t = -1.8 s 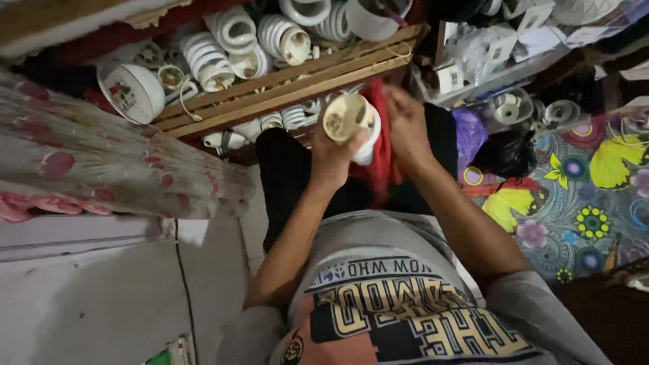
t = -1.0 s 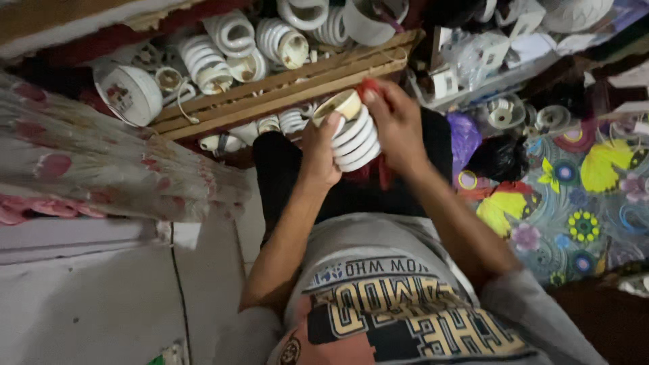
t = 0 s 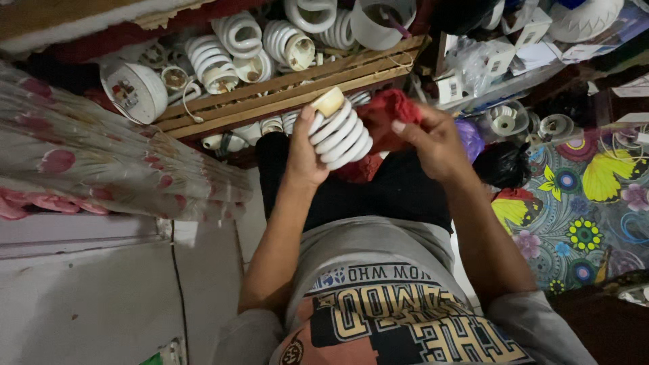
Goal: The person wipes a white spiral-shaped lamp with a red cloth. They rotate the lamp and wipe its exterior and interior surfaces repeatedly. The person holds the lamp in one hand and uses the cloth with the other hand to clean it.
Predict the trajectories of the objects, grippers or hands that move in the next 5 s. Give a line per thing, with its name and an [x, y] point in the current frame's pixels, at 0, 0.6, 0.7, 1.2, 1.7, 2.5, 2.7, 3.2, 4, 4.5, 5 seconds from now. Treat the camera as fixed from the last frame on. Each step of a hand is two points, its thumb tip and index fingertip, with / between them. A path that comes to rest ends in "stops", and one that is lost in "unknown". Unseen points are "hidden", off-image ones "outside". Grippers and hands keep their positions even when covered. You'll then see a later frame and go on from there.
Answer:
white spiral lamp with cream base: [338, 130] [341, 122] [351, 124] [351, 122] [354, 129] [336, 113] [343, 113] [338, 113] [341, 116] [340, 109] [352, 111]
red cloth: [384, 127] [374, 140] [379, 139] [383, 134] [391, 135] [363, 155] [377, 144] [376, 145] [371, 129] [364, 134] [376, 130]
left hand: [309, 102]/[310, 135] [357, 125]/[328, 93] [373, 134]/[338, 97] [366, 132]/[333, 89] [387, 147]/[340, 104] [331, 104]/[300, 92] [331, 96]/[310, 89] [318, 93]/[321, 90] [360, 116]/[327, 95] [352, 106]/[323, 89] [370, 119]/[337, 97]
right hand: [395, 126]/[398, 128] [373, 131]/[378, 105] [374, 97]/[365, 93] [373, 95]/[360, 82] [386, 124]/[378, 107] [376, 152]/[368, 145] [394, 120]/[371, 121] [387, 127]/[381, 109] [371, 129]/[369, 100] [359, 154]/[357, 133] [389, 102]/[374, 96]

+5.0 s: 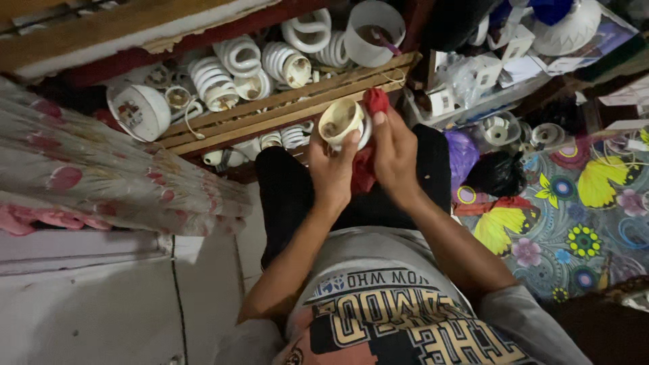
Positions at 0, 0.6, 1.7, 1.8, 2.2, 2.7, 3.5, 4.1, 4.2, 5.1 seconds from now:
white spiral lamp with cream base: [345, 125] [338, 129] [335, 126] [339, 134] [355, 132] [349, 139] [334, 127] [330, 125] [344, 137] [335, 129]
red cloth: [368, 142] [370, 143] [350, 158] [363, 154] [377, 149] [383, 150] [359, 130] [360, 146] [373, 141] [366, 136]
left hand: [362, 132]/[331, 112] [359, 132]/[320, 108] [347, 126]/[323, 109] [360, 133]/[339, 111] [357, 120]/[349, 116] [363, 130]/[344, 113] [342, 120]/[326, 114] [335, 116]/[320, 109] [342, 120]/[334, 112] [315, 100]/[333, 115]
right hand: [380, 115]/[365, 110] [374, 143]/[370, 123] [354, 159]/[349, 143] [369, 141]/[365, 124] [393, 114]/[382, 130] [368, 116]/[366, 127] [351, 137]/[354, 106] [356, 152]/[360, 127] [382, 119]/[363, 116] [377, 139]/[366, 123]

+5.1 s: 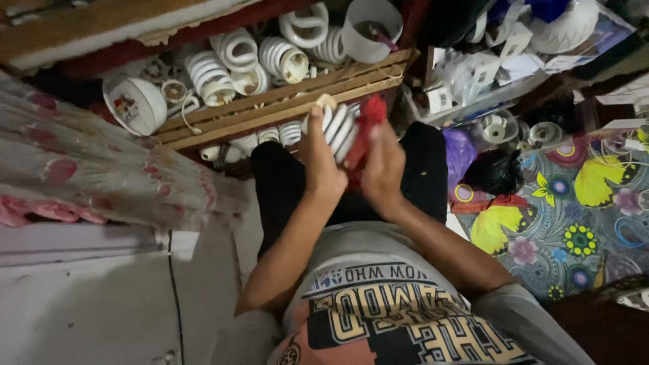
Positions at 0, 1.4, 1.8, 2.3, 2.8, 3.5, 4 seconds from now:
white spiral lamp with cream base: [334, 127] [338, 127] [352, 136] [355, 140] [339, 138] [358, 156] [330, 149]
red cloth: [365, 134] [361, 139] [375, 120] [378, 121] [366, 130] [385, 122] [371, 124]
left hand: [314, 97]/[333, 113] [352, 129]/[334, 111] [360, 123]/[341, 109] [363, 129]/[344, 116] [340, 120]/[328, 111] [350, 140]/[350, 131] [314, 123]/[327, 144]
right hand: [376, 137]/[365, 121] [357, 147]/[361, 120] [387, 106]/[369, 101] [381, 115]/[370, 122] [377, 138]/[368, 127] [392, 119]/[380, 125] [400, 111]/[382, 119]

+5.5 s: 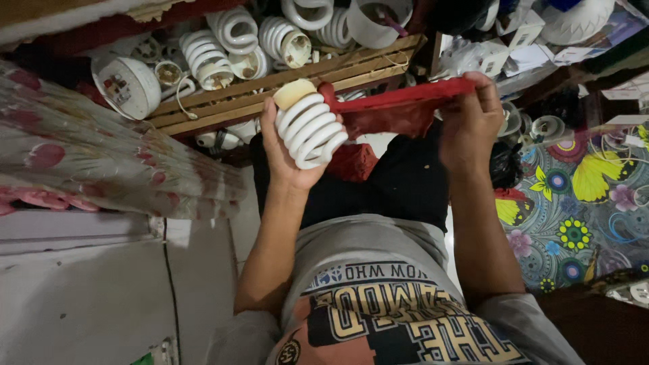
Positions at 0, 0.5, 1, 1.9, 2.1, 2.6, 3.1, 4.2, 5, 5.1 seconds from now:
white spiral lamp with cream base: [308, 125] [346, 139] [343, 128] [334, 115] [337, 116] [330, 112] [326, 103] [326, 96] [325, 93] [324, 90]
red cloth: [390, 112] [406, 129] [388, 148] [363, 179] [367, 174] [360, 172] [354, 167] [349, 156] stops
left hand: [270, 100]/[308, 111] [323, 116]/[340, 115] [314, 85]/[340, 108] [298, 84]/[324, 83] [303, 86]/[328, 86] [292, 80]/[319, 80] [290, 72]/[313, 74] [284, 72]/[316, 66] [284, 65]/[317, 66] [293, 67]/[320, 62]
right hand: [462, 84]/[468, 79] [440, 102]/[439, 79] [406, 107]/[406, 99] [358, 139]/[351, 123] [360, 143]/[352, 120] [354, 131]/[341, 121] [336, 120]/[331, 116] [348, 127]/[365, 114] [367, 127]/[357, 125] [351, 136]/[358, 120]

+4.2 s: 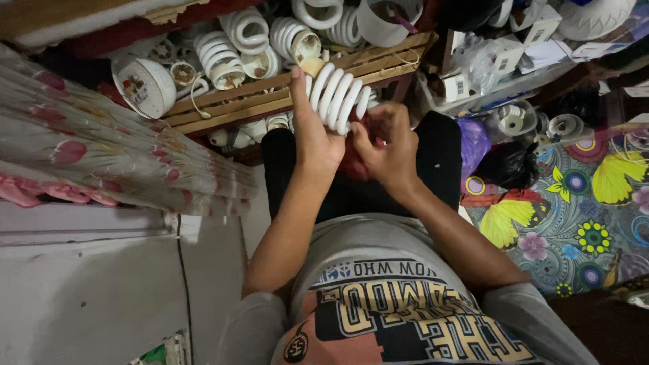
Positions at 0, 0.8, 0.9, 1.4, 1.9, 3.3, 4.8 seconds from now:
white spiral lamp with cream base: [336, 95] [335, 92] [333, 90] [345, 88] [338, 88] [342, 107] [352, 117]
red cloth: [358, 154] [359, 160] [361, 156] [365, 152] [366, 158] stops
left hand: [294, 71]/[326, 65] [295, 65]/[327, 66] [303, 67]/[330, 62] [337, 77]/[340, 69] [331, 85]/[326, 68] [358, 115]/[331, 92] [353, 114]/[344, 95]
right hand: [356, 126]/[374, 113] [376, 125]/[366, 124] [360, 135]/[366, 119] [386, 119]/[383, 113] [375, 128]/[373, 120] [390, 90]/[389, 97] [395, 113]/[389, 109]

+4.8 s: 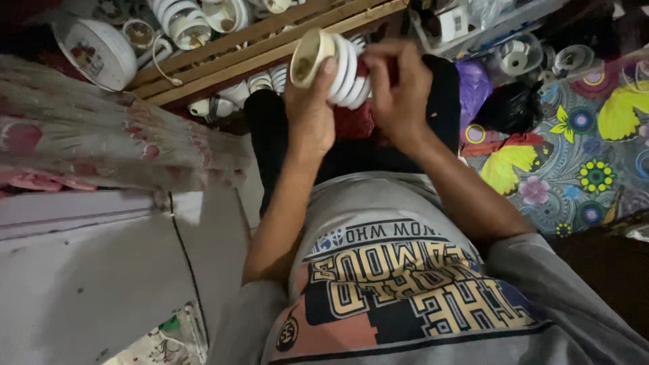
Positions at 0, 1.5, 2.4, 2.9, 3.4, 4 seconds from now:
white spiral lamp with cream base: [331, 68] [353, 88] [354, 98] [358, 95] [342, 81] [353, 85]
red cloth: [355, 114] [384, 127] [392, 87] [400, 98] [364, 120] [384, 122]
left hand: [330, 64]/[319, 42] [355, 86]/[346, 60] [358, 95]/[344, 59] [359, 101]/[355, 59] [359, 78]/[326, 49] [372, 89]/[332, 54]
right hand: [377, 57]/[371, 52] [384, 60]/[381, 61] [386, 72]/[390, 64] [382, 60]/[376, 55] [375, 76]/[369, 70] [389, 47]/[380, 38]

